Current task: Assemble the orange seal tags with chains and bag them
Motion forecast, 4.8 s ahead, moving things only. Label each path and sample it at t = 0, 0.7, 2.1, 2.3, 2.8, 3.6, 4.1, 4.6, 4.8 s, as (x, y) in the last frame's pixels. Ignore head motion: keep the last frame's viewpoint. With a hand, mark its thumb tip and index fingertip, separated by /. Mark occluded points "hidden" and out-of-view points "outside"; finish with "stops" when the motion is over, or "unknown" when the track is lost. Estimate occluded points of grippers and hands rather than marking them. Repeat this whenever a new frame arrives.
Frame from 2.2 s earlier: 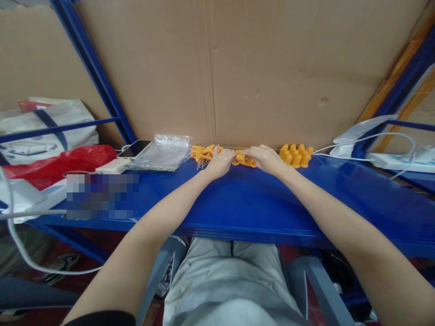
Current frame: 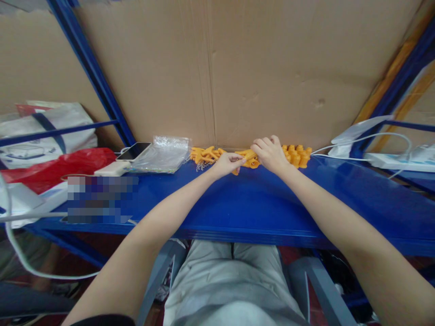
orange bell-shaped plastic piece: (252, 153) (281, 132) (312, 157) stops
orange T-shaped tag: (237, 167) (229, 159) (225, 149) (226, 148) (224, 151) stops
left hand: (246, 160)/(245, 165) (236, 158)/(235, 158) (225, 156)/(229, 158) (225, 158)/(230, 159) (227, 168)/(228, 160) stops
right hand: (255, 149)/(249, 152) (283, 133)/(279, 127) (306, 161)/(310, 160) (307, 164)/(310, 161) (308, 163)/(308, 162) (302, 134)/(300, 135) (236, 164)/(231, 158) (234, 163)/(234, 158) (237, 159)/(238, 156)

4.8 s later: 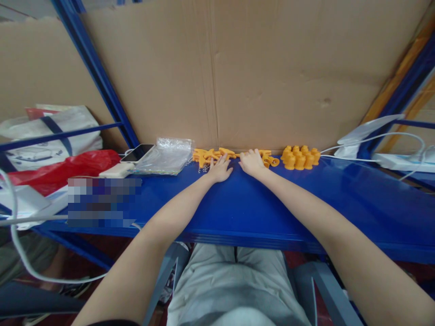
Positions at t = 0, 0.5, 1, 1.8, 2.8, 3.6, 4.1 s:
orange bell-shaped plastic piece: hidden (252, 149) (247, 152) (249, 160) stops
orange T-shaped tag: hidden (238, 143) (229, 145) (239, 159) (235, 166) (240, 163) hidden
left hand: (232, 168)/(232, 161) (230, 163)/(234, 156) (235, 157)/(241, 149) (240, 162)/(242, 162) (245, 164)/(239, 168) (243, 165)/(242, 167) (242, 165)/(242, 166)
right hand: (240, 160)/(241, 157) (251, 154)/(248, 145) (253, 157)/(244, 151) (247, 163)/(245, 158) stops

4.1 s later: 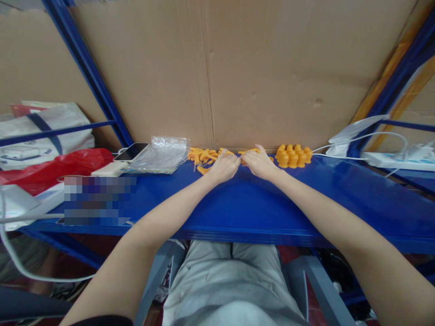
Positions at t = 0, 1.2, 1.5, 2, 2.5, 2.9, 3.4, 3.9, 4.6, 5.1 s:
orange bell-shaped plastic piece: (243, 160) (320, 154) (311, 160) stops
left hand: (237, 164)/(237, 165) (226, 156)/(231, 155) (226, 156)/(230, 153) (226, 161)/(227, 155) (225, 159)/(226, 158) (224, 156)/(227, 157) (224, 156)/(229, 156) (232, 159)/(240, 148) (235, 160)/(238, 158) (235, 160)/(236, 161)
right hand: (245, 162)/(240, 160) (316, 152)/(320, 150) (309, 159)/(311, 158) (308, 163)/(306, 161) (323, 148)/(315, 145) (286, 139)/(280, 138) (254, 163)/(252, 158) (250, 155)/(241, 149) (244, 160)/(241, 156) (241, 161)/(241, 158)

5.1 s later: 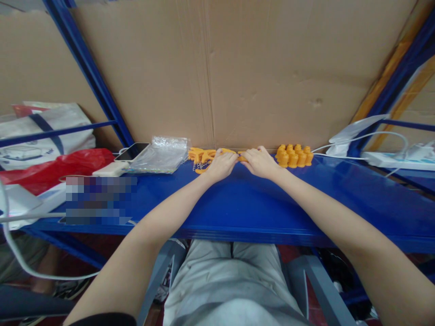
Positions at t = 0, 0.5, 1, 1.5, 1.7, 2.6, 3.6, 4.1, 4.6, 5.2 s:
orange bell-shaped plastic piece: (243, 158) (268, 142) (315, 133) (317, 158) (315, 160) hidden (316, 158) stops
orange T-shaped tag: (237, 157) (231, 153) (231, 154) (232, 153) (230, 152) (228, 149) hidden hidden hidden hidden
orange bell-shaped plastic piece: hidden hidden hidden hidden hidden hidden (252, 161) (252, 161) (244, 153) (242, 158)
orange T-shaped tag: hidden hidden hidden hidden hidden hidden hidden (241, 155) (230, 142) (235, 158)
left hand: (236, 160)/(237, 161) (232, 156)/(232, 156) (228, 157)/(232, 156) (227, 157)/(233, 157) (225, 158)/(233, 158) (225, 158)/(232, 157) (225, 158)/(228, 158) (228, 162)/(235, 156) (231, 157)/(238, 149) (235, 160)/(236, 161)
right hand: (241, 161)/(242, 158) (265, 144)/(265, 140) (310, 135)/(313, 132) (317, 155)/(318, 155) (317, 157)/(316, 158) (306, 138)/(300, 135) (247, 164)/(251, 159) (250, 164)/(250, 160) (248, 160)/(245, 156) (242, 159)/(238, 155)

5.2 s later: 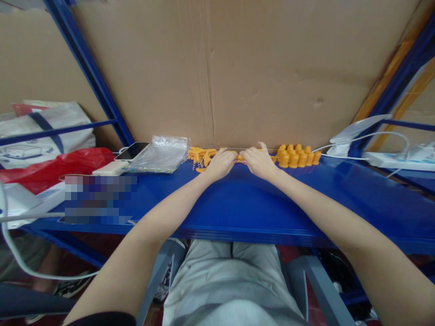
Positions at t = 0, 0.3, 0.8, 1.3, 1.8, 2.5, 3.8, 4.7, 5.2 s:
orange bell-shaped plastic piece: (242, 158) (243, 158) (244, 158) (280, 141) (281, 145) (274, 149) hidden hidden hidden
orange T-shaped tag: (235, 158) (232, 156) (227, 154) (223, 151) (226, 146) (227, 145) hidden hidden hidden
orange bell-shaped plastic piece: hidden hidden hidden hidden hidden hidden (254, 138) (247, 152) (244, 156)
left hand: (235, 160)/(236, 160) (236, 159)/(236, 162) (238, 161)/(238, 162) (223, 154)/(226, 152) (221, 155)/(228, 154) (225, 157)/(229, 152) (234, 157)/(237, 149) (231, 158)/(234, 158) (235, 159)/(236, 161)
right hand: (242, 158)/(238, 155) (245, 157)/(239, 155) (245, 156)/(240, 157) (276, 141)/(277, 138) (279, 144)/(277, 144) (275, 146)/(275, 145) (243, 149)/(243, 144) (237, 156)/(240, 152) (244, 157)/(242, 155)

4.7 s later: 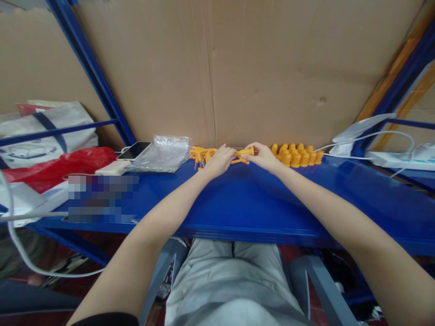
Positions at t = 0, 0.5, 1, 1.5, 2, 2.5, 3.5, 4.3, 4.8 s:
orange bell-shaped plastic piece: (249, 151) (246, 155) (245, 157) (249, 152) (276, 139) (281, 137) (273, 145) (275, 151) (269, 156)
orange T-shaped tag: (237, 154) (237, 157) (237, 158) (238, 156) (221, 144) (225, 150) (231, 153) stops
left hand: (232, 158)/(236, 157) (237, 158)/(238, 161) (237, 159)/(237, 162) (238, 157)/(241, 155) (221, 151)/(226, 150) (226, 159)/(224, 155) (227, 159)/(228, 159) stops
right hand: (239, 156)/(242, 151) (246, 157)/(244, 154) (245, 158)/(243, 155) (253, 148)/(247, 149) (272, 141)/(274, 138) (275, 138)/(278, 137) (268, 146)/(269, 150) (272, 151)/(271, 148) (265, 158)/(265, 158)

